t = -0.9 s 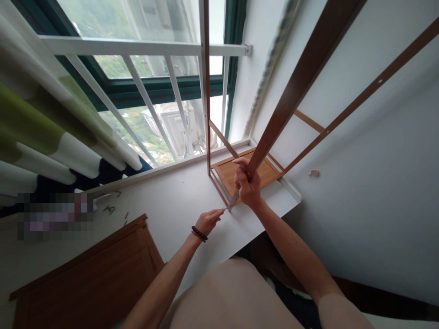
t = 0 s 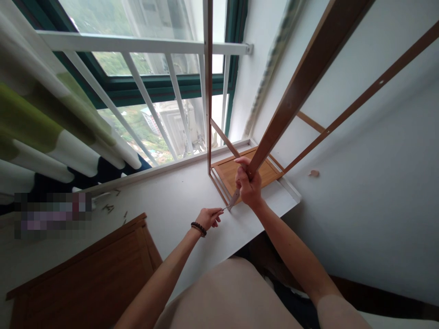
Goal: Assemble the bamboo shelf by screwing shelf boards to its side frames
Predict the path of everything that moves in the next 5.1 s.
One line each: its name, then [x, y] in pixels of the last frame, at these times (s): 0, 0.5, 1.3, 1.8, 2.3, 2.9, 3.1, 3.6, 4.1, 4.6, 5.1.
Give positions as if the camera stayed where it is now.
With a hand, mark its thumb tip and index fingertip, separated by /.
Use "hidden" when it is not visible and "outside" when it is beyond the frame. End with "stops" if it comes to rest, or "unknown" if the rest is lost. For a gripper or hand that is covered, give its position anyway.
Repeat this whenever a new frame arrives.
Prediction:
left hand: [223, 213]/[224, 213] [222, 210]/[223, 211] [223, 212]/[224, 213] [221, 208]/[225, 215] [220, 208]/[223, 213] [221, 206]/[217, 212] [222, 207]/[215, 214] [222, 209]/[216, 217] stops
right hand: [240, 169]/[236, 163] [240, 170]/[236, 163] [238, 170]/[234, 163] [232, 183]/[235, 193] stops

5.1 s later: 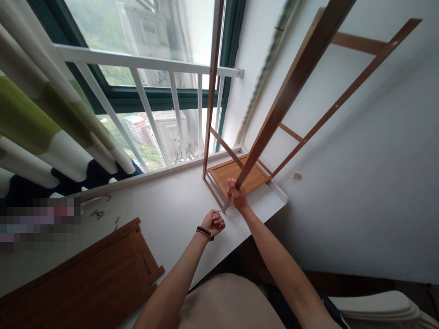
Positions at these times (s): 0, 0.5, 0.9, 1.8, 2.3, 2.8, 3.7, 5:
small L-shaped hex key: [219, 211] [224, 209] [225, 206] [196, 222] [176, 233] [156, 225] [157, 226] [156, 219]
left hand: [220, 212]/[212, 217] [221, 211]/[222, 207] [223, 211]/[223, 209] [197, 229]/[198, 225] [176, 230]/[174, 232] [119, 235]/[121, 231] [112, 229]/[113, 230] [121, 217]/[96, 210]
right hand: [230, 181]/[233, 190] [229, 181]/[231, 191] [228, 183]/[231, 192] [227, 220]/[230, 222] [177, 235]/[177, 232] [159, 227]/[159, 228] [160, 227]/[163, 229] [158, 221]/[161, 223]

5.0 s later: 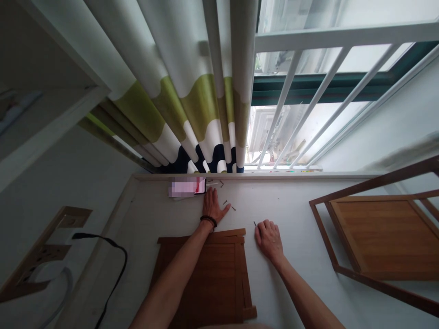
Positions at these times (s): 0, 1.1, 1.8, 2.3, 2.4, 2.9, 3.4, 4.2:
left hand: [229, 204]/[215, 189] [224, 192]/[217, 183] [221, 197]/[220, 188] [227, 189]/[218, 180] [227, 189]/[218, 180] [229, 187]/[220, 182] [227, 195]/[223, 185] [229, 193]/[228, 187]

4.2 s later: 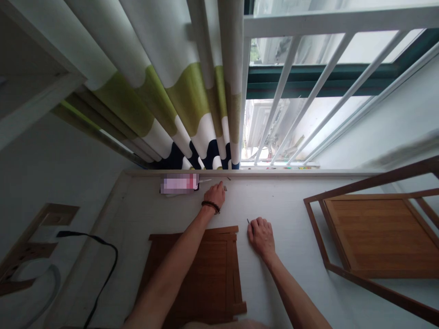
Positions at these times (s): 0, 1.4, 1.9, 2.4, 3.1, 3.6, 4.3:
left hand: [222, 191]/[222, 184] [174, 196]/[157, 192] [178, 198]/[170, 191] [179, 193]/[168, 186] [180, 190]/[168, 184] [182, 199]/[174, 191] [224, 197]/[224, 197]

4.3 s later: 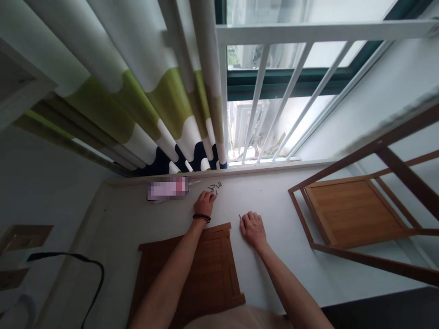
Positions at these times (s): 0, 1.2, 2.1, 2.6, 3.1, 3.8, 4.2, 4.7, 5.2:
small L-shaped hex key: [240, 217] [293, 233] stops
single metal screw: [212, 194] [264, 220] [308, 214] [295, 188] stops
left hand: [215, 197]/[215, 197] [268, 223]/[263, 220] [313, 216]/[304, 213] [297, 187]/[294, 188] [297, 183]/[296, 184] [298, 187]/[297, 185] [298, 187]/[298, 187] stops
right hand: [242, 220]/[244, 223] [299, 248]/[297, 232] [355, 226]/[345, 217] [317, 183]/[309, 182] [304, 182]/[298, 183] [306, 183]/[302, 184] stops

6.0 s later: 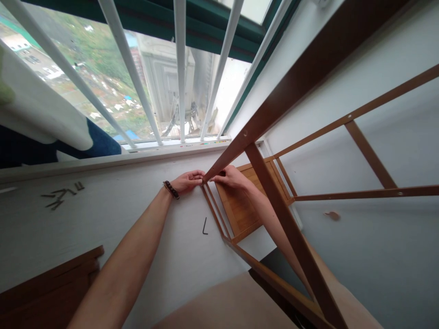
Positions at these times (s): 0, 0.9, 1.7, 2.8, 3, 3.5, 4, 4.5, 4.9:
small L-shaped hex key: [204, 227] [204, 227] [204, 227] [204, 227] [204, 227] [198, 229] [177, 255] [150, 264] [150, 281]
single metal screw: [202, 178] [203, 179] [203, 180] [201, 189] hidden hidden hidden hidden hidden
left hand: [202, 182]/[206, 176] [203, 183]/[205, 179] [203, 183]/[205, 179] [197, 197]/[199, 192] [196, 223]/[204, 216] [198, 245]/[200, 246] [179, 258]/[181, 254] [148, 288]/[155, 269] [132, 310]/[138, 292]
right hand: [212, 179]/[209, 176] [212, 180]/[210, 179] [211, 181]/[210, 179] [229, 190]/[224, 183] [233, 208]/[227, 202] [249, 245]/[245, 243] [217, 272]/[214, 270] [187, 279]/[186, 271] [148, 300]/[149, 288]

